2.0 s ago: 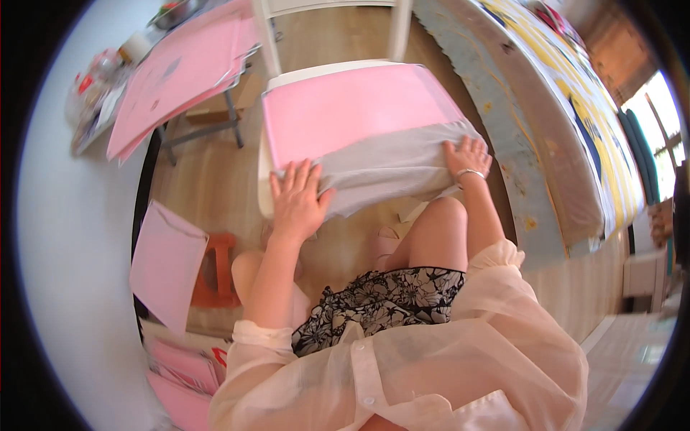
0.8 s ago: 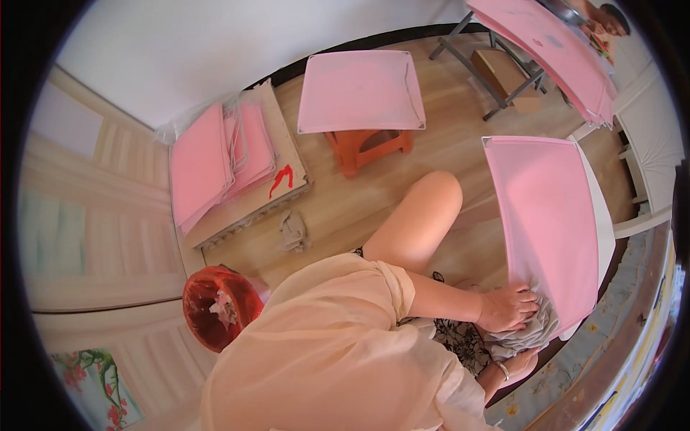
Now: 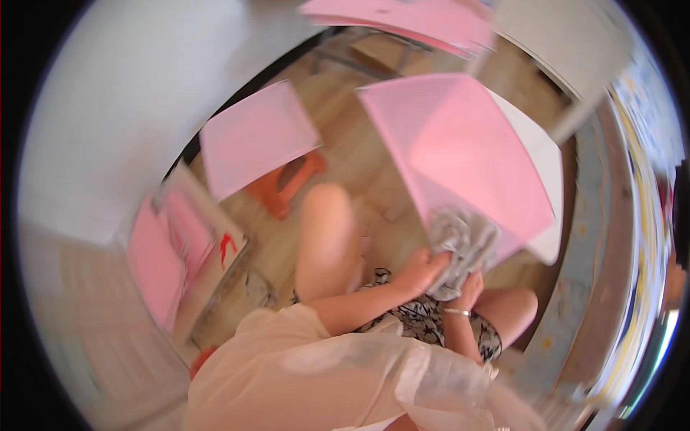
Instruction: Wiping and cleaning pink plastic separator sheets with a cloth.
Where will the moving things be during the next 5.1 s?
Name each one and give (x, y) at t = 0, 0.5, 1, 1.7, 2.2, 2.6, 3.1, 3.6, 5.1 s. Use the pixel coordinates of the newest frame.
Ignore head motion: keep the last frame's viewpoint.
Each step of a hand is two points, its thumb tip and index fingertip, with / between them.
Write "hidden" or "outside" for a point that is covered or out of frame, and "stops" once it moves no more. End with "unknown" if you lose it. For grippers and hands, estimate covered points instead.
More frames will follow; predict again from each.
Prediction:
gray cloth: (461, 248) (459, 264) (454, 240) (442, 228) (448, 230) (440, 232) (449, 241) (458, 243) (460, 264)
pink plastic sheet: (461, 167) (491, 183) (525, 209) (518, 191) (512, 180) (507, 180) (499, 179) (502, 184) (483, 179)
left hand: (448, 254)/(444, 263) (428, 258)/(430, 258) (431, 201)/(430, 202) (419, 215)/(420, 211) (413, 202)/(415, 204) (387, 219)/(392, 221) (429, 257)/(429, 255) (434, 222)/(439, 221) (454, 267)/(456, 268)
right hand: (476, 261)/(470, 258) (508, 266)/(496, 262) (481, 267)/(469, 263) (466, 241)/(447, 240) (490, 246)/(475, 253) (492, 251)/(477, 250) (494, 252)/(478, 249) (498, 256)/(483, 268) (485, 266)/(469, 272)

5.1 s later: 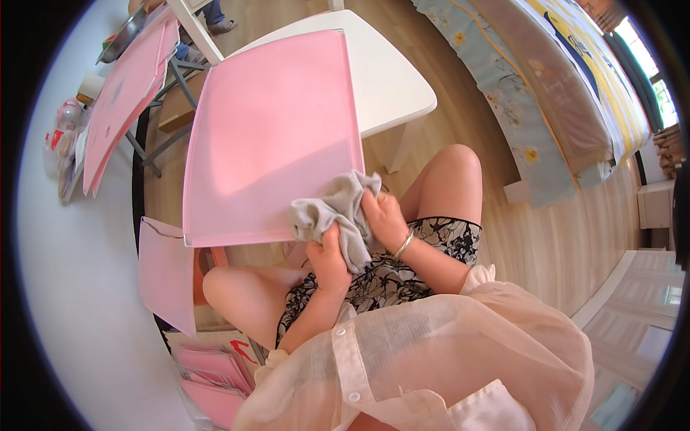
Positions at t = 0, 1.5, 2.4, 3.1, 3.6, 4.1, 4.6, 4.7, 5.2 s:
gray cloth: (340, 213) (292, 219) (320, 189) (335, 190) (328, 197) (316, 210) (309, 223) (316, 231) (332, 222)
pink plastic sheet: (275, 138) (302, 119) (292, 132) (270, 157) (263, 142) (268, 136) (277, 131) (288, 132) (325, 114)
left hand: (333, 224)/(340, 220) (273, 224)/(282, 217) (300, 196)/(310, 191) (302, 195)/(308, 192) (304, 200)/(312, 196) (291, 217)/(300, 212) (286, 239)/(299, 236) (296, 249)/(312, 246) (318, 238)/(329, 228)
right hand: (362, 188)/(358, 206) (318, 183)/(316, 204) (343, 176)/(337, 195) (379, 154)/(371, 168) (363, 169)/(359, 188) (347, 179)/(341, 193) (344, 170)/(334, 179) (354, 177)/(344, 183) (366, 194)/(355, 193)

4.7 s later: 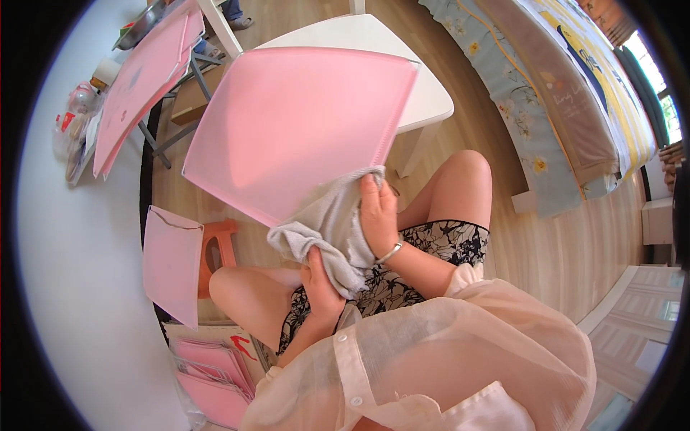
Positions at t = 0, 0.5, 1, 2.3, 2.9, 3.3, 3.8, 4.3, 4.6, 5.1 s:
gray cloth: (329, 228) (345, 221) (318, 213) (352, 194) (330, 225) (311, 233) (474, 188) (485, 227) (429, 240) (357, 158)
pink plastic sheet: (307, 129) (344, 114) (325, 119) (287, 128) (294, 132) (318, 124) (493, 21) (365, 63) (343, 140) (323, 104)
left hand: (308, 245)/(324, 243) (331, 235)/(342, 227) (302, 220)/(312, 215) (332, 202)/(339, 200) (327, 240)/(327, 226) (289, 244)/(295, 239) (451, 215)/(452, 217) (484, 234)/(482, 231) (427, 232)/(418, 236) (272, 196)/(267, 181)
right hand: (370, 177)/(359, 182) (380, 195)/(369, 194) (352, 195)/(345, 198) (393, 161)/(386, 168) (359, 168)/(351, 173) (346, 186)/(344, 186) (539, 133)/(542, 104) (532, 182)/(519, 139) (454, 198)/(425, 178) (436, 82)/(442, 93)

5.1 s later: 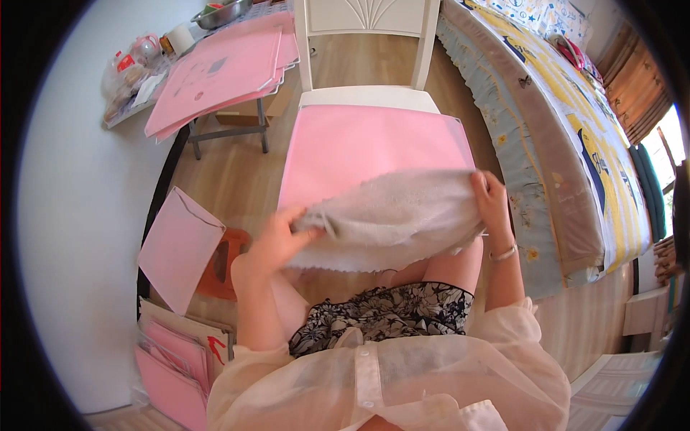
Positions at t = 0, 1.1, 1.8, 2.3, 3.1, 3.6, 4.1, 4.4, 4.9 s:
gray cloth: (394, 219) (375, 166) (386, 166) (382, 140) (361, 113) (351, 130) (320, 127) (329, 127) (339, 148)
right hand: (467, 174)/(468, 182) (403, 126)/(415, 118) (410, 160)/(427, 146) (396, 133)/(403, 121) (367, 105)/(372, 96) (375, 106)/(388, 99) (291, 114)/(290, 108) (334, 103)/(340, 93) (341, 154)/(343, 141)

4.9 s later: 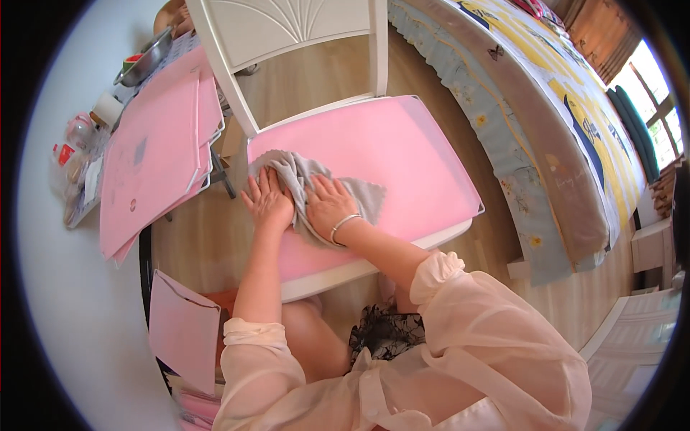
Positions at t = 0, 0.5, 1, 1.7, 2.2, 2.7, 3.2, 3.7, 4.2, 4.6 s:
gray cloth: (310, 194) (332, 203) (318, 225) (312, 213) (378, 210) (360, 191) (323, 190) (316, 281) (410, 313) (484, 304)
pink plastic sheet: (361, 181) (367, 187) (360, 180) (343, 177) (333, 185) (334, 189) (326, 185) (330, 186) (368, 212) (410, 167)
left hand: (291, 184)/(274, 168) (318, 205)/(295, 188) (348, 267)/(329, 243) (284, 238)/(263, 222) (353, 231)/(337, 205) (355, 234)/(356, 209) (350, 217)/(348, 209) (245, 242)/(244, 250) (362, 306)/(373, 292) (423, 364)/(435, 347)
right hand: (315, 204)/(313, 184) (365, 207)/(382, 184) (332, 205)/(344, 176) (348, 201)/(370, 177) (435, 191)/(452, 173) (400, 143)/(413, 125) (306, 164)/(297, 149) (334, 267)/(335, 280) (464, 266)/(438, 270) (521, 274)/(537, 253)

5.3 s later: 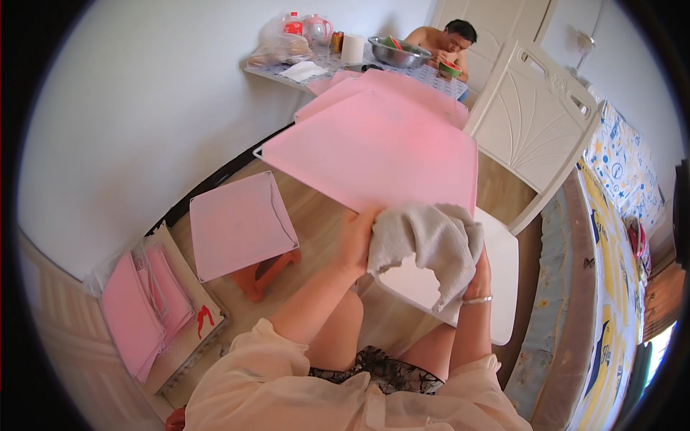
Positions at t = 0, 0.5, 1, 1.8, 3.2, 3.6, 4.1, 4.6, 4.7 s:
gray cloth: (426, 246) (426, 214) (383, 253) (264, 315) (199, 383) (199, 388) (197, 387) (190, 350) (193, 349)
pink plastic sheet: (383, 151) (375, 130) (383, 119) stops
left hand: (383, 208)/(393, 206) (380, 175)/(389, 176) (358, 210)/(371, 218) (232, 294)/(239, 293) (147, 341)/(154, 342) (145, 347)/(148, 349) (129, 337)/(128, 336) (141, 362)/(137, 356) (148, 363)/(142, 354)
right hand: (476, 229)/(456, 222) (466, 200)/(441, 202) (411, 233)/(389, 231) (258, 300)/(258, 302) (176, 374)/(189, 376) (176, 379)/(189, 382) (170, 374)/(181, 375) (164, 331)/(170, 333) (167, 328)/(173, 324)

